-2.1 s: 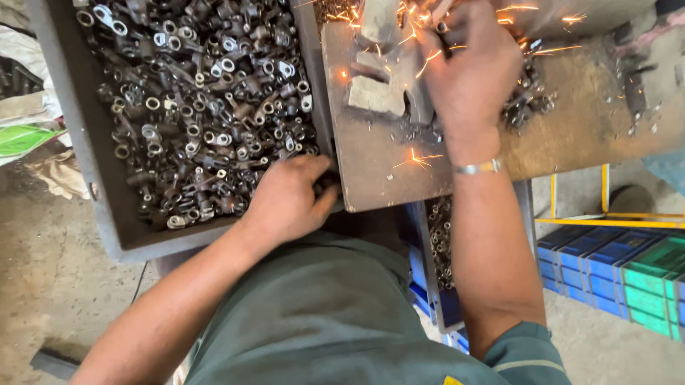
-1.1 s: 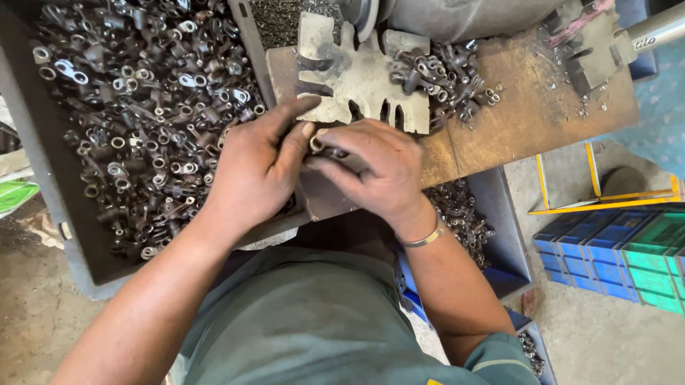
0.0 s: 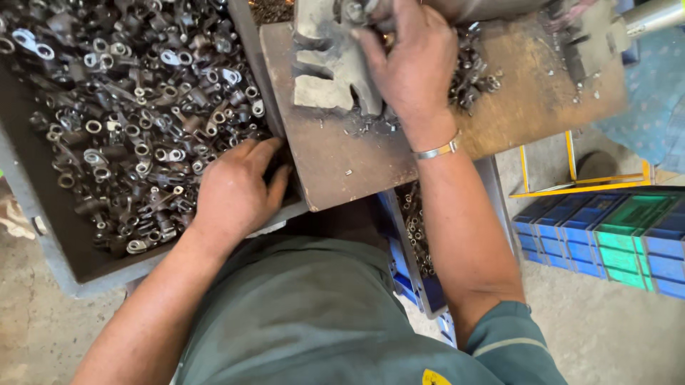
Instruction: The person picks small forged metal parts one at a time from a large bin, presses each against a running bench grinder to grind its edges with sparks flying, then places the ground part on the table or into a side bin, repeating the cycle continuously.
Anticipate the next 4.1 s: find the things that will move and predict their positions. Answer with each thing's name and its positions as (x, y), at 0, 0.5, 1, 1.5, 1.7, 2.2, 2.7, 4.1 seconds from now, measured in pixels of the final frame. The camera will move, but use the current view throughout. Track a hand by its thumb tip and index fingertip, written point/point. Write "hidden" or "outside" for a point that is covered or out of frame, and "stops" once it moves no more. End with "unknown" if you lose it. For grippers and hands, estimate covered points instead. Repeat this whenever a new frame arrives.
small forged metal lever: (362, 12) (414, 48) hidden hidden hidden hidden hidden hidden
bunch of forged metal parts: (469, 73) (444, 62) (449, 58) (469, 69) (486, 70) stops
small forged metal lever: hidden hidden hidden hidden (220, 116) (362, 112) (373, 25) hidden
left hand: (285, 172)/(276, 144) (274, 169)/(267, 146) (254, 161)/(240, 141) (193, 101)/(188, 94) (235, 120)/(226, 99) (298, 155)/(289, 117) (174, 132)/(159, 112) (252, 177)/(261, 140)
right hand: (360, 33)/(390, 14) (408, 48)/(426, 21) (430, 54)/(445, 15) (463, 63)/(476, 30) (463, 77)/(483, 52) (365, 119)/(382, 98) (367, 35)/(398, 24) (343, 130)/(356, 109)

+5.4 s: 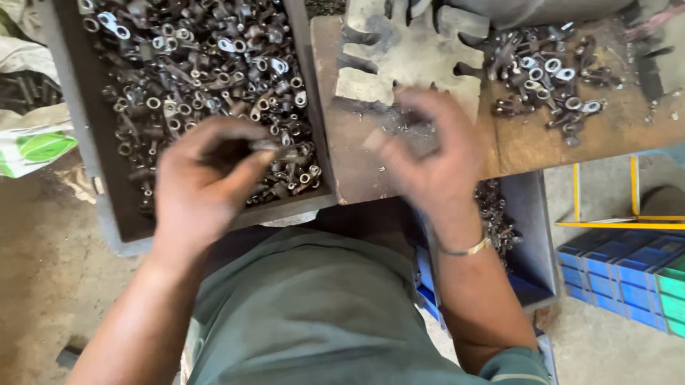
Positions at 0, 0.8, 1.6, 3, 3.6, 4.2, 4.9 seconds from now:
small forged metal lever: (268, 149) (428, 23) hidden hidden hidden hidden hidden
small forged metal lever: hidden hidden (327, 149) (424, 29) hidden hidden hidden
small forged metal lever: hidden hidden hidden hidden (291, 134) (425, 42) (433, 23)
left hand: (265, 153)/(261, 141) (273, 172)/(262, 149) (303, 137)/(310, 133) (286, 169)/(270, 155) (296, 148)/(301, 126) (267, 147)/(257, 130) (271, 150)/(262, 132)
right hand: (373, 135)/(404, 101) (421, 38)/(455, 23) (348, 154)/(375, 120) (409, 33)/(438, 23) (433, 98)/(466, 80) (409, 51)/(442, 35) (410, 30)/(447, 27)

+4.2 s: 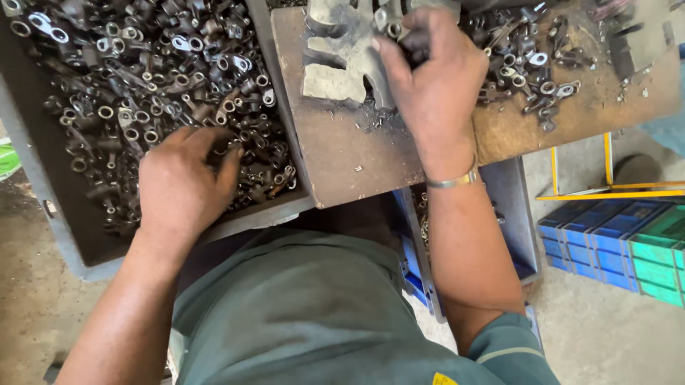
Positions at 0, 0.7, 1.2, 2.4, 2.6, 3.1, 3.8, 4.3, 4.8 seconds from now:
small forged metal lever: (394, 29) (401, 8) (433, 34) hidden hidden hidden hidden hidden hidden
small forged metal lever: hidden hidden hidden (394, 11) (393, 1) (457, 28) hidden hidden hidden
small forged metal lever: hidden hidden hidden hidden hidden (180, 131) (397, 17) outside (412, 96)
left hand: (237, 150)/(225, 132) (242, 151)/(230, 134) (273, 133)/(269, 132) (139, 121)/(113, 120) (147, 129)/(115, 118) (196, 130)/(180, 118) (177, 140)/(142, 136) (159, 155)/(140, 158) (241, 137)/(232, 131)
right hand: (378, 40)/(411, 22) (378, 16)/(415, 13) (429, 48)/(467, 35) (381, 27)/(415, 16) (390, 19)/(427, 0) (431, 28)/(463, 17) (385, 30)/(418, 14) (390, 9)/outside (392, 85)/(417, 59)

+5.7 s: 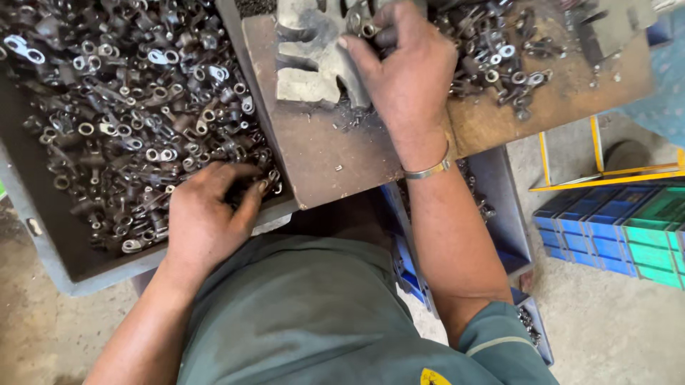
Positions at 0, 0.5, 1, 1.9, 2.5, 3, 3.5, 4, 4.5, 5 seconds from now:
small forged metal lever: hidden hidden hidden (361, 34) (369, 9) hidden hidden hidden hidden hidden
small forged metal lever: hidden hidden hidden hidden hidden (254, 161) (389, 46) (385, 28) (365, 25) hidden
left hand: (257, 188)/(250, 172) (266, 194)/(260, 178) (233, 165)/(231, 143) (276, 164)/(262, 152) (277, 187)/(263, 169) (265, 168)/(253, 153) outside (226, 240)/(207, 196) (146, 213)/(136, 198) (167, 213)/(157, 193)
right hand: (344, 40)/(383, 23) (355, 26)/(389, 20) (348, 42)/(378, 21) (359, 47)/(377, 18) (367, 22)/(393, 5) (338, 133)/(360, 102) (372, 61)/(394, 44) (357, 26)/(388, 24) (341, 27)/(374, 13) (297, 166)/(310, 158)

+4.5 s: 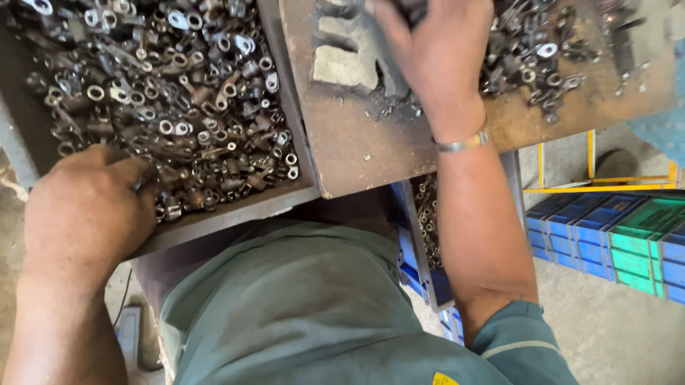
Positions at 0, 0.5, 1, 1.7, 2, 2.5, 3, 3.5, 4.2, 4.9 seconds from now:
small forged metal lever: hidden hidden (327, 126) outside outside (398, 15) hidden hidden hidden hidden
small forged metal lever: hidden hidden hidden hidden hidden hidden (337, 147) outside outside hidden
left hand: (154, 187)/(144, 171) (178, 190)/(168, 167) (272, 159)/(267, 121) (92, 118)/(63, 87) (87, 121)/(66, 100) (93, 111)/(82, 91) (327, 149)/(326, 124) (190, 103)/(170, 86) (179, 100)/(156, 83) (284, 116)/(291, 94)
right hand: (379, 7)/outside (326, 152)/(342, 145) (329, 140)/(348, 116) (399, 2)/outside outside (406, 32)/(434, 31) (343, 161)/(362, 132) (398, 10)/outside outside (315, 138)/(345, 101)

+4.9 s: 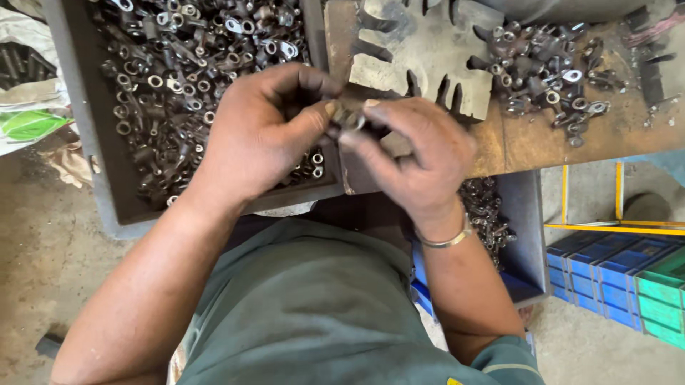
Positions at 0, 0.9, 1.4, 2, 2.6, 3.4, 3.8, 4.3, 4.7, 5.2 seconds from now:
small forged metal lever: (349, 119) (446, 8) (524, 22) hidden hidden hidden hidden hidden hidden hidden
small forged metal lever: hidden hidden (215, 112) (444, 67) (446, 12) (520, 66) hidden hidden hidden hidden
small forged metal lever: hidden hidden hidden hidden hidden (215, 118) (371, 101) (443, 16) (447, 6) (431, 36)
left hand: (320, 114)/(328, 95) (264, 118)/(240, 85) (229, 102)/(224, 92) (291, 125)/(281, 96) (239, 133)/(217, 117) (229, 124)/(223, 111) (305, 135)/(307, 92) (262, 163)/(241, 148) (263, 161)/(244, 147) (266, 110)/(257, 102)
right hand: (346, 136)/(377, 104) (440, 24)/(479, 7) (490, 40)/(528, 37) (427, 73)/(460, 59) (437, 24)/(469, 18) (489, 74)/(521, 61) (369, 112)/(394, 95) (430, 26)/(466, 20) (439, 20)/(477, 1) (435, 48)/(463, 50)

